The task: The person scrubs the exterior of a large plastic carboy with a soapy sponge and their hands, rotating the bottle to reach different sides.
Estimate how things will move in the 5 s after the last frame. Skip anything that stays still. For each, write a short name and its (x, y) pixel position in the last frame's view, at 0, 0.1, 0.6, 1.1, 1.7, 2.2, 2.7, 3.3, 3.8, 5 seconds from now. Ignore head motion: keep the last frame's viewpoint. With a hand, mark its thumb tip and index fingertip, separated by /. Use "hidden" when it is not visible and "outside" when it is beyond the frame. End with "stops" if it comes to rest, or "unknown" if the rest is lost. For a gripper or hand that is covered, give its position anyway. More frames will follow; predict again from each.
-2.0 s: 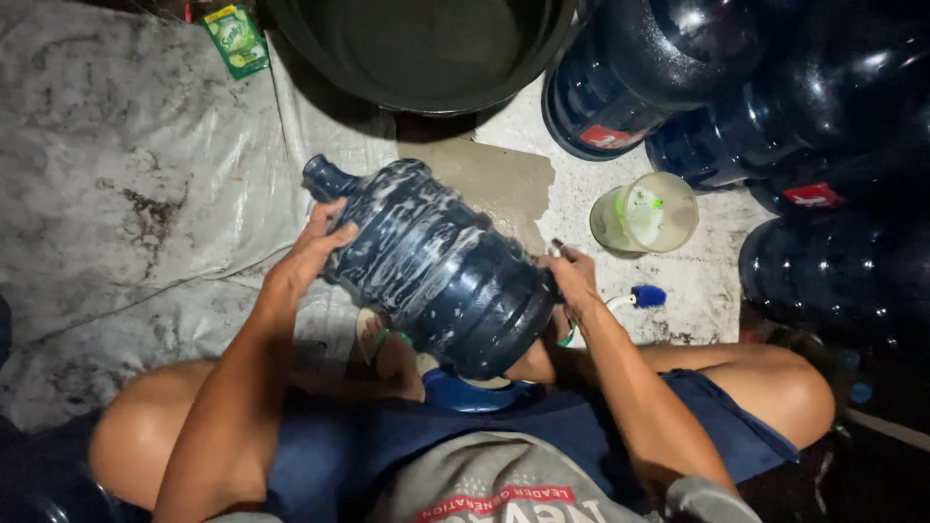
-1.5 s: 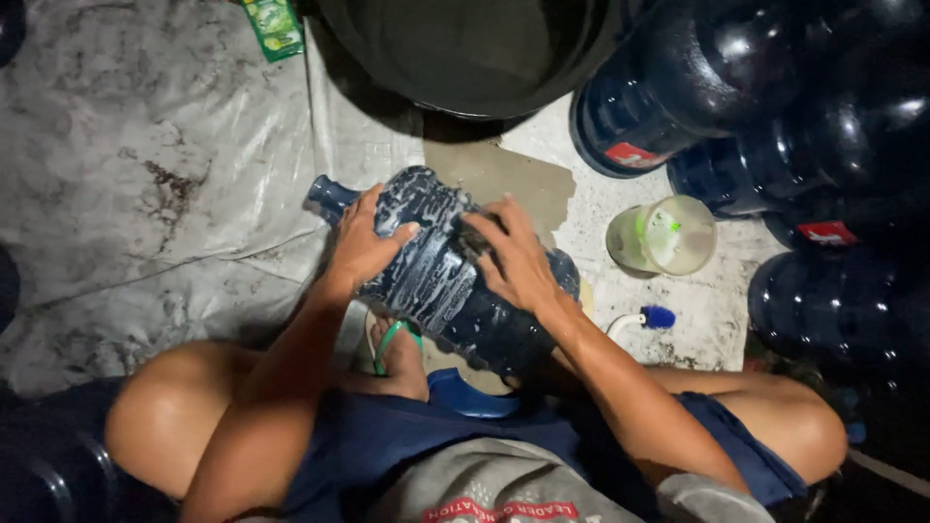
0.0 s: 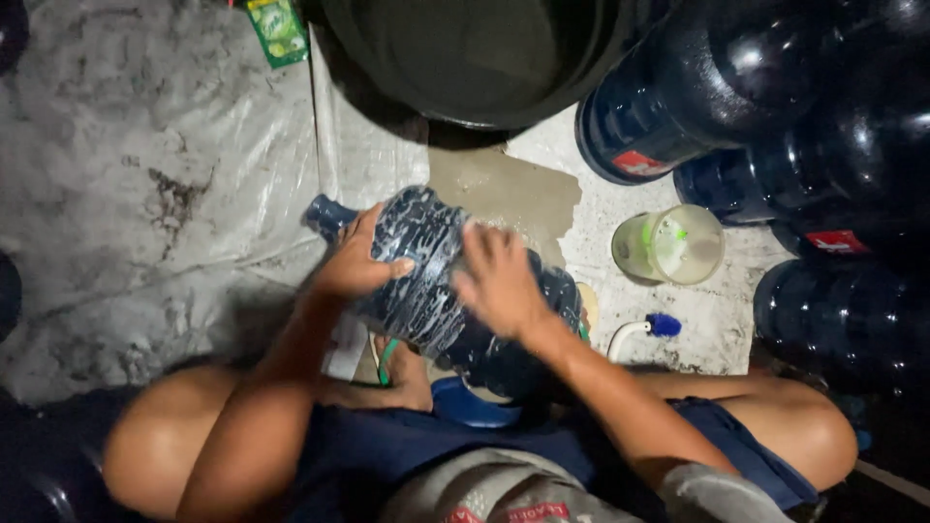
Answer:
small scouring sponge: hidden (478, 249) (465, 275) (451, 303) (467, 256) (462, 284) (468, 288) (476, 293) (476, 308) (506, 237)
left hand: (415, 268)/(380, 205) (415, 268)/(381, 203) (419, 272)/(381, 206) (420, 273)/(382, 209) (118, 301)/(185, 302) (438, 197)/(394, 175) (436, 225)/(409, 195) (440, 226)/(412, 194) (445, 221)/(417, 189) (449, 211)/(422, 184)
right hand: (453, 272)/(462, 222) (474, 257)/(483, 211) (454, 319)/(455, 259) (441, 328)/(440, 267) (452, 266)/(469, 212) (449, 292)/(454, 233) (452, 288)/(460, 238) (460, 314)/(472, 249) (464, 324)/(479, 264) (487, 240)/(518, 209)

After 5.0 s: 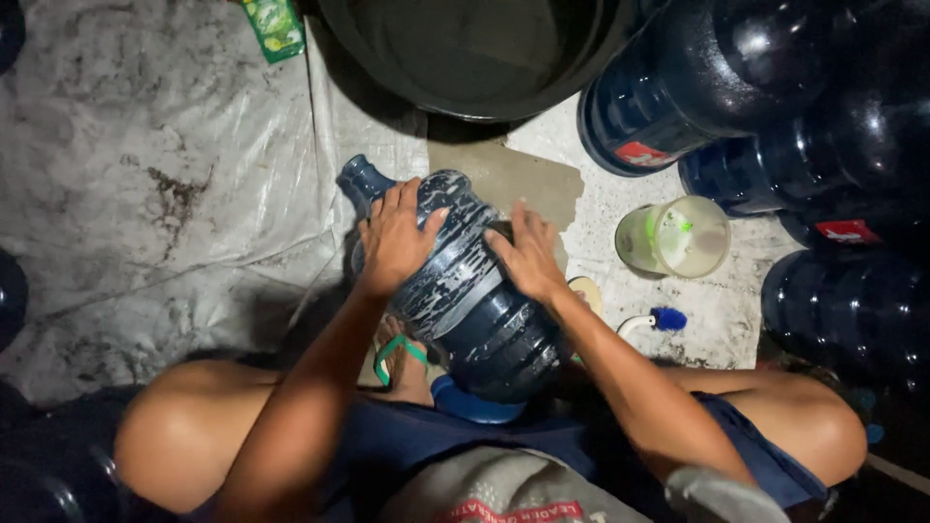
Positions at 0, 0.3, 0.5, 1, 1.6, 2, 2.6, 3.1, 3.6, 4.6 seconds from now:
small scouring sponge: (501, 234) (448, 285) (495, 206) (494, 208) (492, 209) (485, 217) hidden hidden (507, 263) (506, 214)
left hand: (444, 209)/(416, 181) (440, 211)/(416, 183) (441, 212)/(418, 181) (436, 215)/(419, 179) (423, 205)/(425, 180) (420, 201)/(427, 178) (421, 192)/(436, 171) (414, 189)/(434, 170) (438, 222)/(424, 176) (424, 232)/(404, 185)
right hand: (482, 238)/(514, 205) (433, 300)/(449, 232) (481, 205)/(514, 185) (440, 235)/(478, 187) (472, 204)/(511, 177) (468, 220)/(504, 182) (398, 285)/(413, 221) (406, 304)/(420, 241) (488, 274)/(522, 232) (493, 231)/(500, 215)

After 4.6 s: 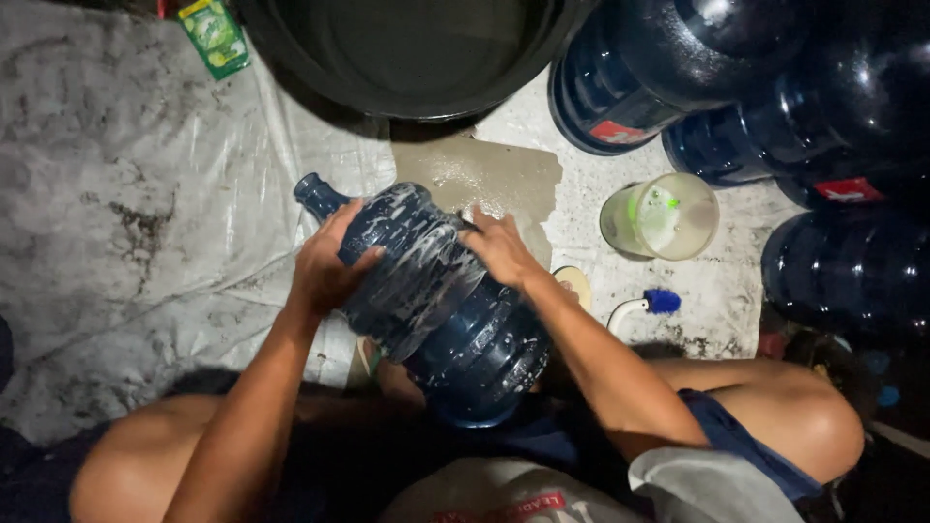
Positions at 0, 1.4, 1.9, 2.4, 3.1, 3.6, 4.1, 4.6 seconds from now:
soapy blue plastic carboy: (433, 301) (415, 302) (408, 299) (413, 297) (416, 294) (427, 304) (434, 297) (403, 256)
small scouring sponge: (468, 221) (416, 304) hidden hidden hidden (589, 283) (566, 307) (558, 267)
left hand: (382, 251)/(357, 203) (382, 243)/(362, 197) (380, 248)/(358, 201) (386, 246)/(365, 199) (392, 232)/(371, 189) (342, 200)/(352, 215) (362, 203)/(337, 207) (233, 225)/(213, 234)
right hand: (453, 242)/(464, 221) (406, 318)/(423, 248) (386, 367)/(394, 307) (408, 367)/(420, 309) (394, 320)/(415, 257) (593, 261)/(580, 272) (577, 283)/(558, 292) (572, 258)/(559, 263)

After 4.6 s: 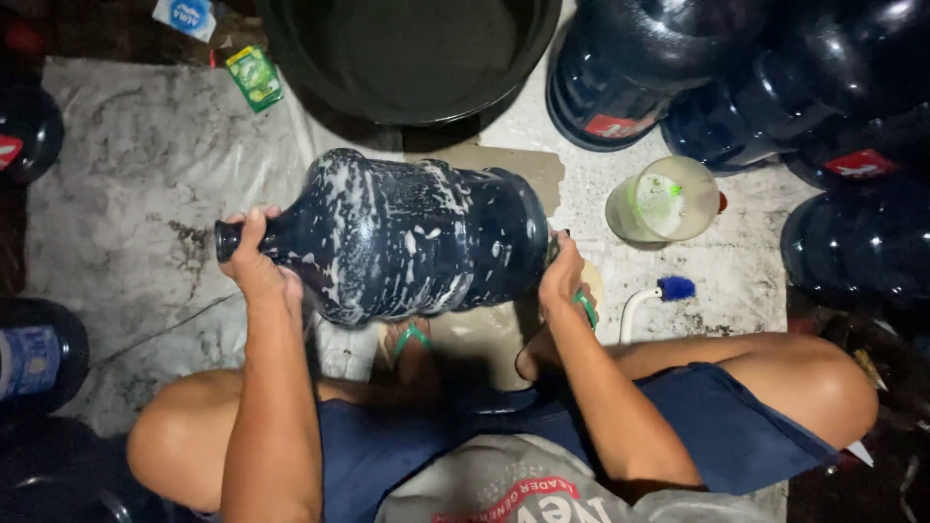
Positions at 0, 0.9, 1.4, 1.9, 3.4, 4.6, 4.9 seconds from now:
soapy blue plastic carboy: (407, 237) (402, 235) (397, 231) (397, 232) (391, 250) (394, 273) (394, 277)
small scouring sponge: (555, 247) (464, 256) (467, 269) (467, 260) (474, 260) (481, 222) (480, 273)
left hand: (262, 210)/(245, 219) (279, 218)/(253, 225) (280, 209)/(254, 219) (291, 209)/(263, 211) (288, 205)/(257, 205) (305, 221)/(275, 215) (312, 224)/(283, 215)
right hand: (565, 235)/(558, 246) (449, 250)/(476, 207) (444, 284)/(441, 230) (447, 267)/(461, 202) (459, 266)/(473, 216) (480, 217)/(487, 207) (460, 274)/(483, 230)

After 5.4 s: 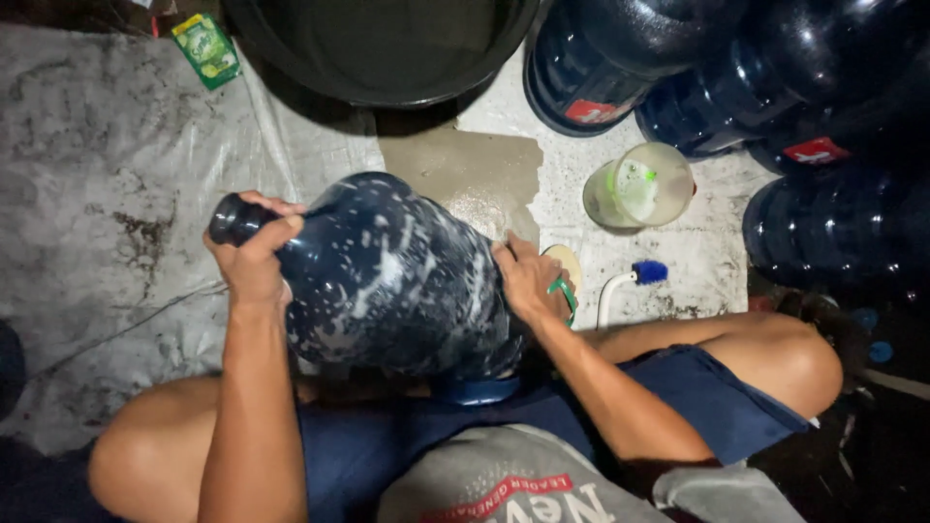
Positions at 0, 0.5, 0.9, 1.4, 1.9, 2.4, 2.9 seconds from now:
soapy blue plastic carboy: (387, 279) (402, 278) (418, 223) (405, 232) (398, 238) (378, 232) (382, 209)
small scouring sponge: (504, 250) (594, 219) (663, 195) (628, 199) (507, 191) (481, 201) (490, 215)
left hand: (304, 220)/(268, 207) (318, 231)/(283, 209) (292, 219)/(262, 184) (258, 208)/(239, 214) (276, 197)/(248, 216) (246, 217)/(215, 214) (258, 187)/(224, 179)
right hand: (493, 246)/(506, 238) (576, 228)/(578, 219) (611, 134)/(642, 181) (623, 216)/(627, 187) (506, 218)/(514, 182) (490, 213)/(495, 178) (489, 229)/(505, 196)

